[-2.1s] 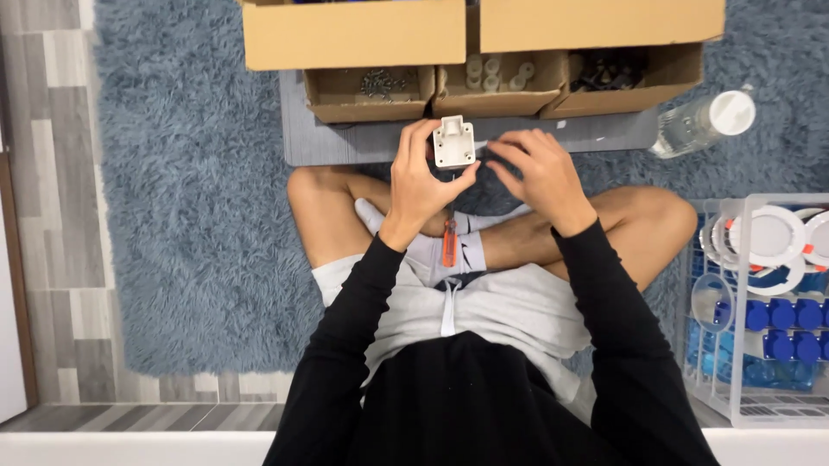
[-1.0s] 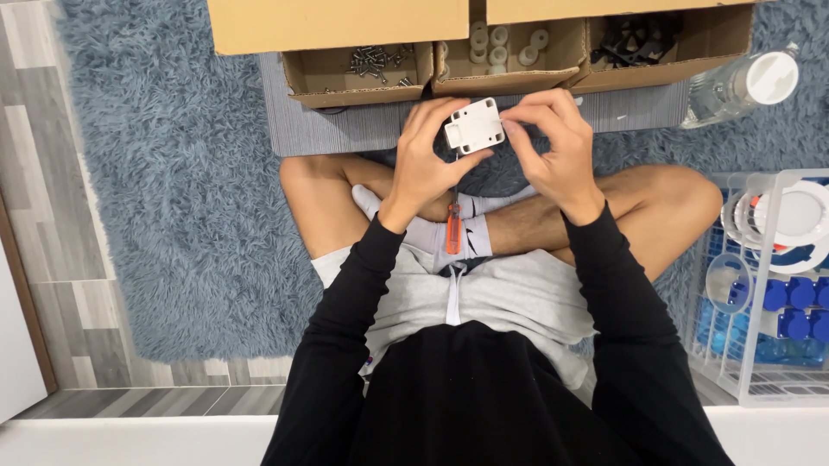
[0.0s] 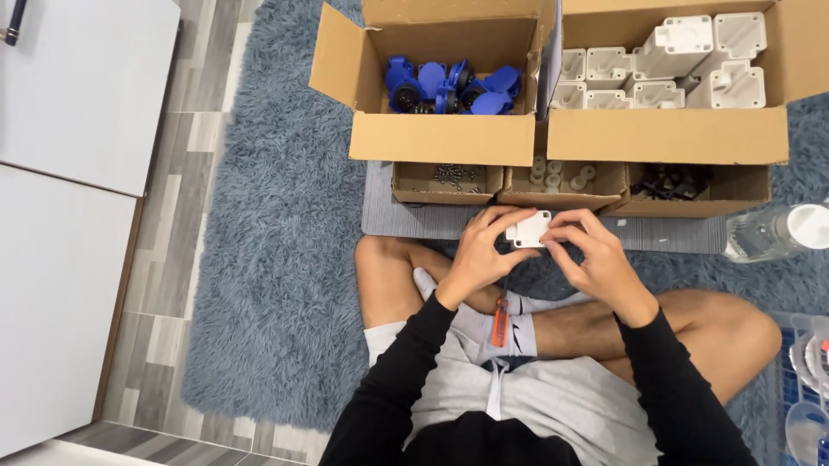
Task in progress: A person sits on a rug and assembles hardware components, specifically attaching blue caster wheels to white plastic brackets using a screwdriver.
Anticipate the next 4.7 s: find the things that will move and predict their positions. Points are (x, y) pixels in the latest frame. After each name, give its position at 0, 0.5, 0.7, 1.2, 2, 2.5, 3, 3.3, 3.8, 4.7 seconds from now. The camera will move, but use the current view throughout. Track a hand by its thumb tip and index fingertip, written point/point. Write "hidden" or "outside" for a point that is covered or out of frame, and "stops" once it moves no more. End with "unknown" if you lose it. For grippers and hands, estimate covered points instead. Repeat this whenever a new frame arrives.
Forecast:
right hand: (551, 240)/(547, 239) (553, 240)/(547, 240) (552, 239)/(545, 240) (553, 239)/(545, 240) (552, 238)/(545, 239) (552, 238)/(544, 240) (551, 237)/(544, 239) (554, 236)/(545, 238) (552, 239)/(543, 240) (531, 217)/(527, 214)

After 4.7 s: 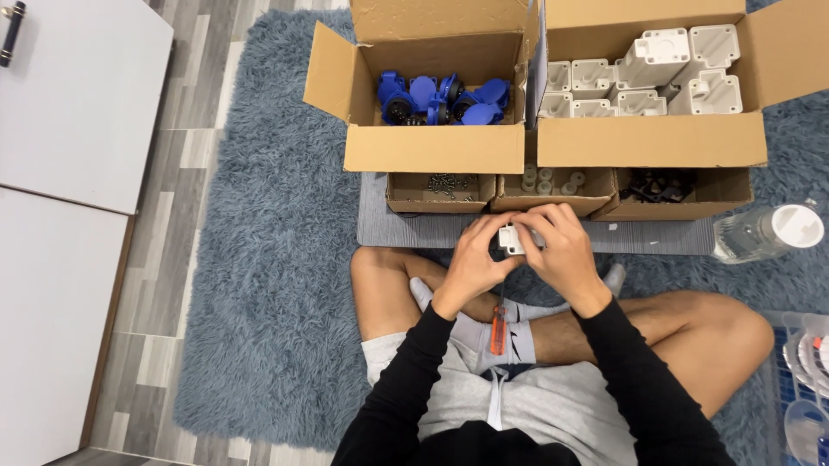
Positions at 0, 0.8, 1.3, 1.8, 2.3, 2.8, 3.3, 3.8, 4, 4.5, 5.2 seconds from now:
white plastic bracket: (516, 239) (516, 239) (516, 238) (517, 237) (516, 237) (516, 236) (517, 236) (517, 236) (517, 235) (507, 267) (507, 305)
left hand: (527, 260)/(519, 213) (522, 260)/(515, 216) (523, 261)/(516, 216) (524, 260)/(515, 216) (525, 261)/(515, 216) (527, 261)/(515, 216) (527, 260)/(516, 216) (524, 261)/(517, 216) (527, 260)/(518, 215) (527, 277)/(515, 235) (513, 335)/(507, 286)
right hand: (520, 222)/(515, 220) (523, 220)/(518, 220) (522, 222)/(517, 222) (522, 222)/(517, 220) (525, 221)/(519, 220) (524, 220)/(518, 219) (522, 221)/(517, 219) (524, 222)/(519, 222) (531, 227)/(525, 225) (552, 234)/(548, 232) (507, 312)/(506, 279)

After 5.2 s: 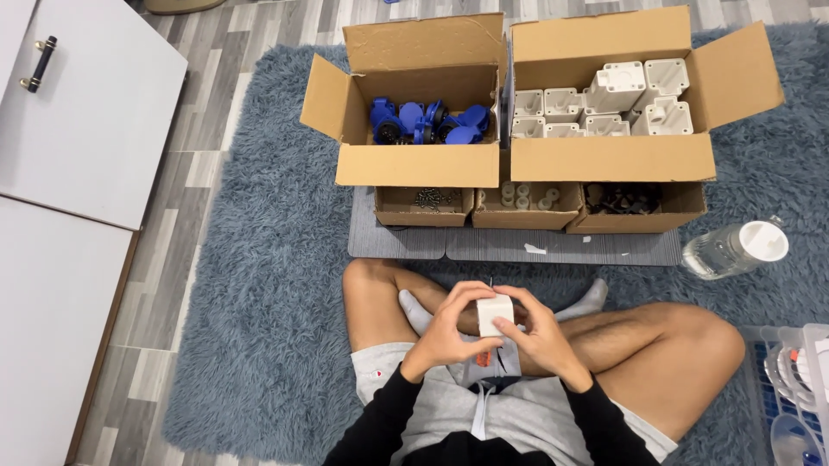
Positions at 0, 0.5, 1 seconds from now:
left hand: (500, 342)/(494, 294) (487, 334)/(479, 295) (475, 324)/(482, 298)
right hand: (496, 322)/(495, 291) (495, 329)/(497, 283) (497, 346)/(491, 302)

